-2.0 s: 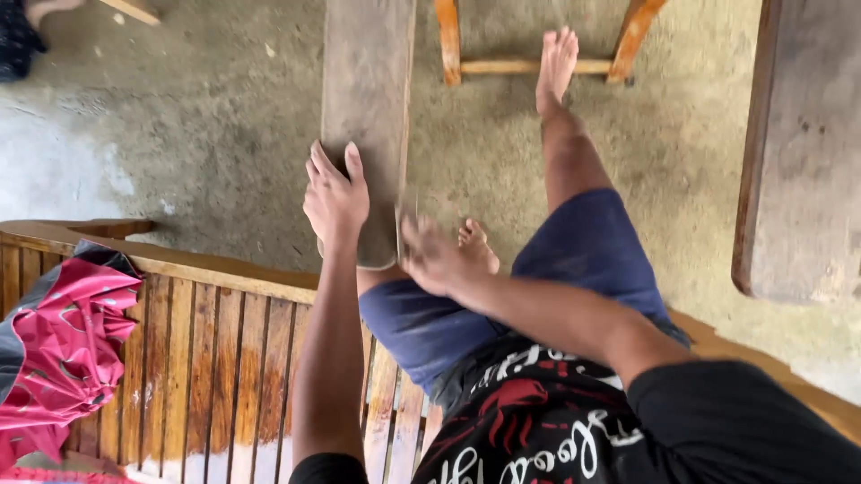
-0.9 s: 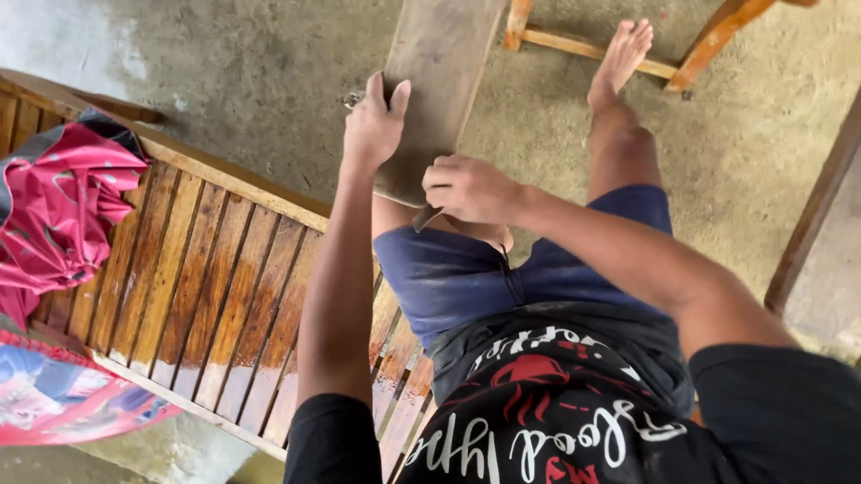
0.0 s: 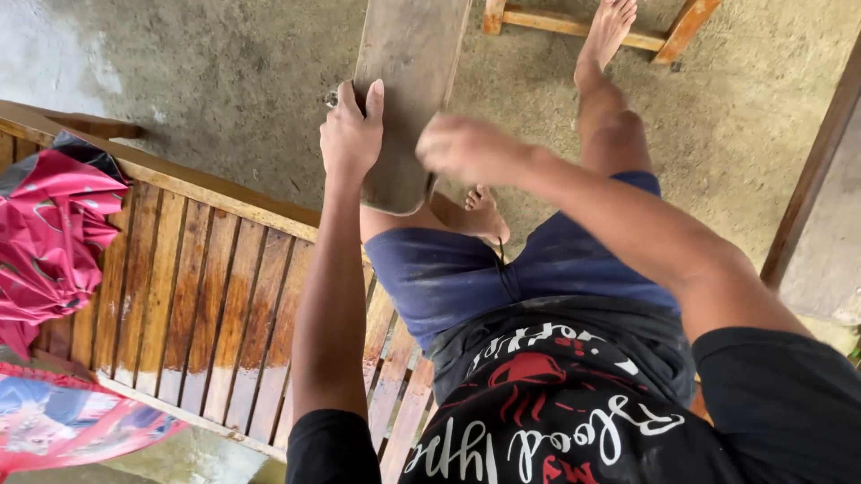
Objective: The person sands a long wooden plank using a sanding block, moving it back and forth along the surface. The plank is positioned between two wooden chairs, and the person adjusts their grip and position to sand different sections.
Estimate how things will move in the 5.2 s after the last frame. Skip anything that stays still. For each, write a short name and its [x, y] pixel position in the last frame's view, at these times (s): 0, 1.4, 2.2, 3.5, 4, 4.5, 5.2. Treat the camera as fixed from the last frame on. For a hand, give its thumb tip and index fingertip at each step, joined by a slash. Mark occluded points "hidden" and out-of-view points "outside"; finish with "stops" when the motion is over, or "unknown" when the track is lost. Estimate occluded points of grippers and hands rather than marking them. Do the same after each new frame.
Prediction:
folded piece of sandpaper: [430, 181] [408, 230] [412, 225] [434, 205] [423, 220] [437, 208] [436, 109]
right hand: [432, 174]/[438, 182] [393, 230]/[406, 222] [415, 202]/[419, 206] [431, 208]/[432, 194] [423, 212]/[421, 206] [438, 180]/[445, 181] [423, 125]/[448, 114]

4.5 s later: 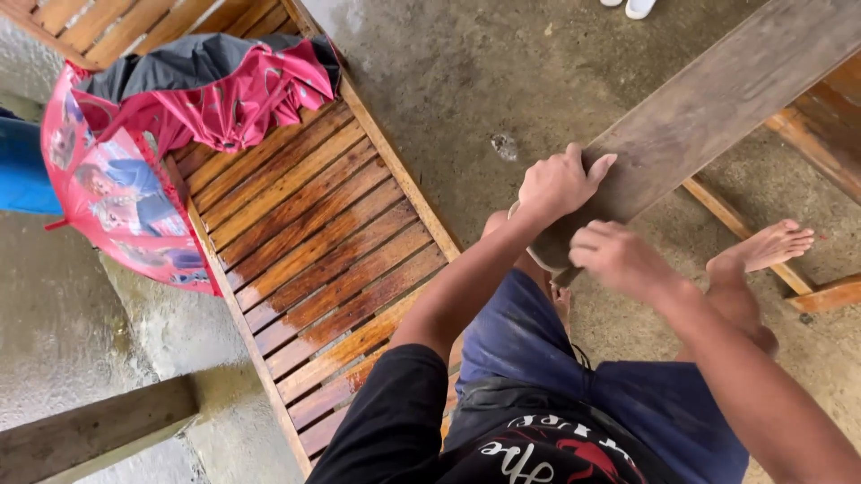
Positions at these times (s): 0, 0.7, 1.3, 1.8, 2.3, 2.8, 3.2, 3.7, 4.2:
folded piece of sandpaper: [568, 274] [635, 204] [649, 189] [589, 251] [649, 210] [746, 142] [731, 154] [729, 130] [754, 142]
left hand: [612, 158]/[576, 167] [614, 155]/[570, 164] [613, 154]/[569, 164] [622, 220]/[603, 157] [720, 128]/[719, 69] [737, 82]/[724, 43] [749, 75]/[732, 36] [735, 77]/[723, 39] [736, 81]/[721, 43]
right hand: [585, 255]/[592, 260] [616, 208]/[640, 214] [633, 193]/[646, 213] [593, 238]/[610, 254] [654, 195]/[647, 205] [736, 139]/[721, 139] [739, 143]/[719, 139] [716, 145]/[709, 135] [765, 128]/[743, 118]

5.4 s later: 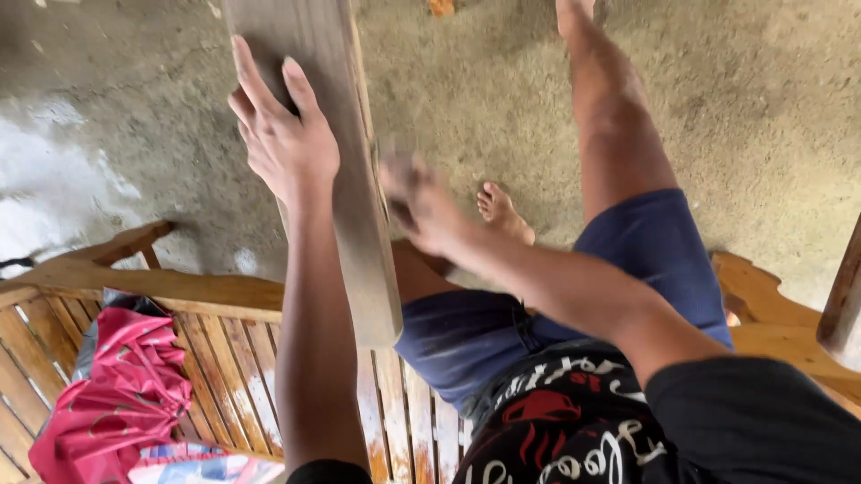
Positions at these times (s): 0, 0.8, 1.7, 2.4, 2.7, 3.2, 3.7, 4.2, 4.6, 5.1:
folded piece of sandpaper: [397, 175] [394, 162] [371, 104] [383, 71] [385, 54] [380, 87] [391, 309] [403, 229] [367, 202] [363, 355]
left hand: [285, 64]/[231, 42] [283, 63]/[232, 51] [279, 66]/[235, 55] [279, 71]/[235, 55] [276, 67]/[233, 50] [271, 69]/[238, 63] [301, 187]/[259, 159] [301, 217]/[273, 194] [306, 281]/[309, 256] [320, 331]/[312, 303]
right hand: [381, 177]/[383, 169] [380, 178]/[375, 157] [355, 119]/[357, 114] [388, 110]/[364, 89] [385, 73]/[374, 56] [364, 117]/[384, 124] [367, 293]/[380, 290] [381, 229]/[385, 189] [357, 209]/[355, 178] [376, 348]/[356, 345]

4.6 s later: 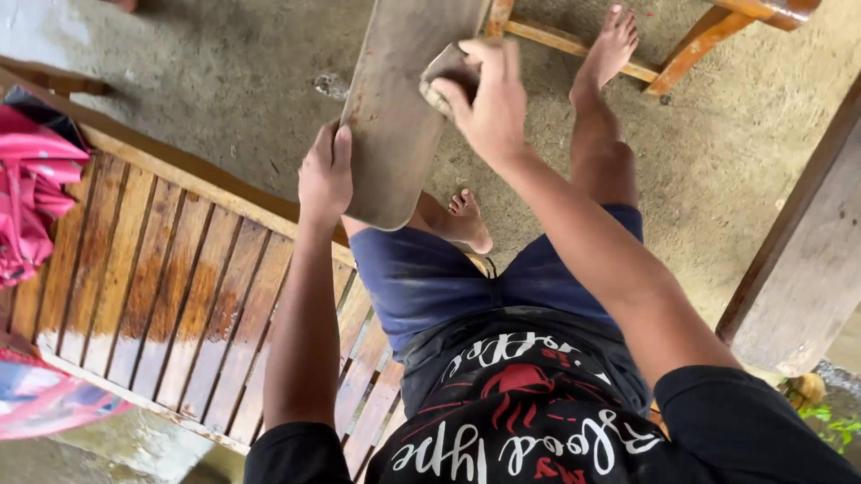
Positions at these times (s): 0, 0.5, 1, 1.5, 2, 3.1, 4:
folded piece of sandpaper: [448, 77] [359, 227] [369, 132] [359, 263] [390, 250] [348, 232] [342, 213]
left hand: [344, 127]/[346, 117] [318, 193]/[320, 166] [364, 252]/[359, 228] [359, 262]/[347, 234] [371, 231]/[371, 231] [358, 244]/[349, 223] [373, 220]/[369, 211]
right hand: [433, 80]/[454, 47] [374, 227]/[360, 211] [387, 145]/[369, 130] [368, 255]/[365, 252] [394, 176]/[396, 169] [343, 266]/[351, 229] [339, 220]/[346, 216]

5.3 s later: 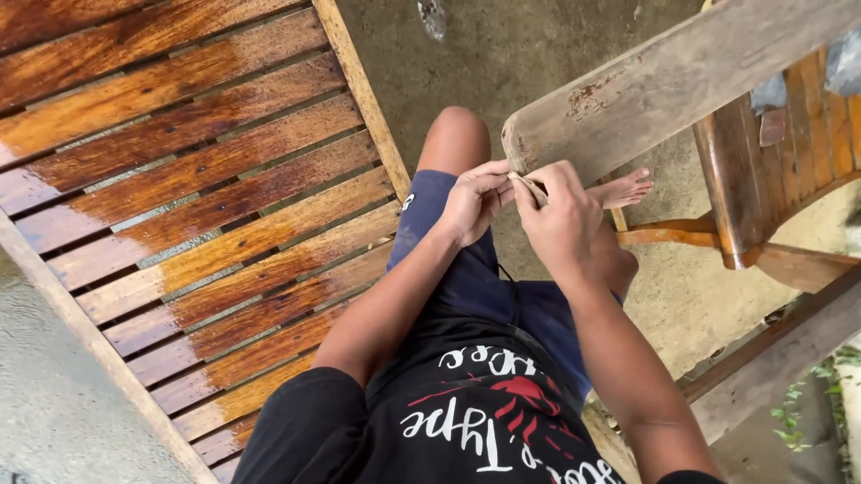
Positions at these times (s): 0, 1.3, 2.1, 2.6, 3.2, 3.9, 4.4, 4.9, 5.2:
folded piece of sandpaper: [530, 190] [517, 146] [516, 159] [451, 158] [504, 143] [499, 129] [499, 150] [518, 106] [521, 120]
left hand: [512, 176]/[524, 164] [514, 184]/[523, 175] [504, 176]/[517, 162] [473, 171]/[469, 144] [511, 132]/[507, 110] [506, 136]/[501, 112] [503, 154]/[498, 130] [517, 130]/[515, 95] [511, 147]/[506, 104]
right hand: [510, 171]/[529, 172] [506, 158]/[531, 159] [501, 155]/[522, 161] [465, 180]/[453, 157] [595, 112]/[592, 109] [596, 120]/[584, 119] [600, 125]/[583, 126] [606, 128]/[585, 126] [603, 125]/[579, 123]

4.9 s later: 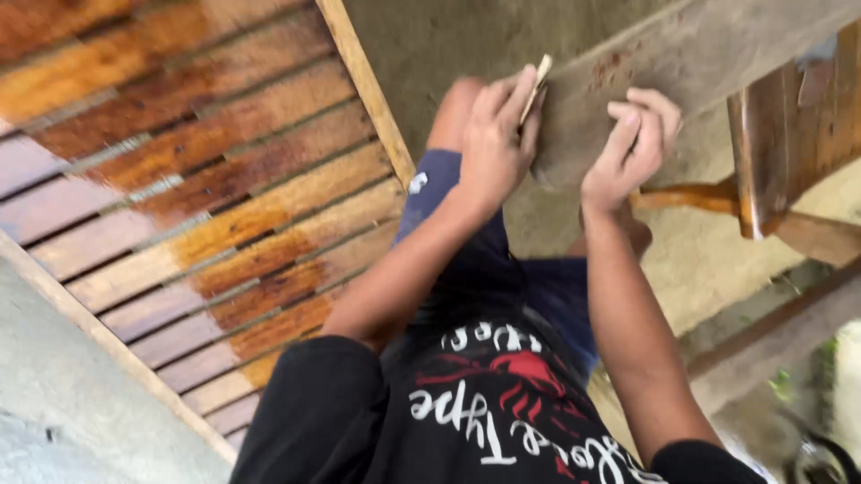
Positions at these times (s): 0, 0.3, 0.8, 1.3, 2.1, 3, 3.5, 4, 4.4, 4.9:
folded piece of sandpaper: [534, 91] [537, 107] [530, 99] [491, 168] [592, 60] [602, 50] [668, 36] [681, 48] [636, 60] [658, 41]
left hand: [533, 118]/[532, 79] [525, 136]/[521, 89] [527, 124]/[523, 85] [497, 176]/[504, 147] [497, 72]/[530, 74] [505, 81]/[533, 79] [503, 92]/[532, 88] [505, 84]/[529, 84] stops
right hand: [637, 124]/[611, 117] [633, 120]/[604, 113] [628, 132]/[601, 127] [629, 136]/[603, 124] [605, 75]/[595, 60] [643, 41]/[605, 49] [659, 67]/[646, 46] [669, 65]/[654, 51] [621, 83]/[612, 77] [654, 74]/[639, 34]

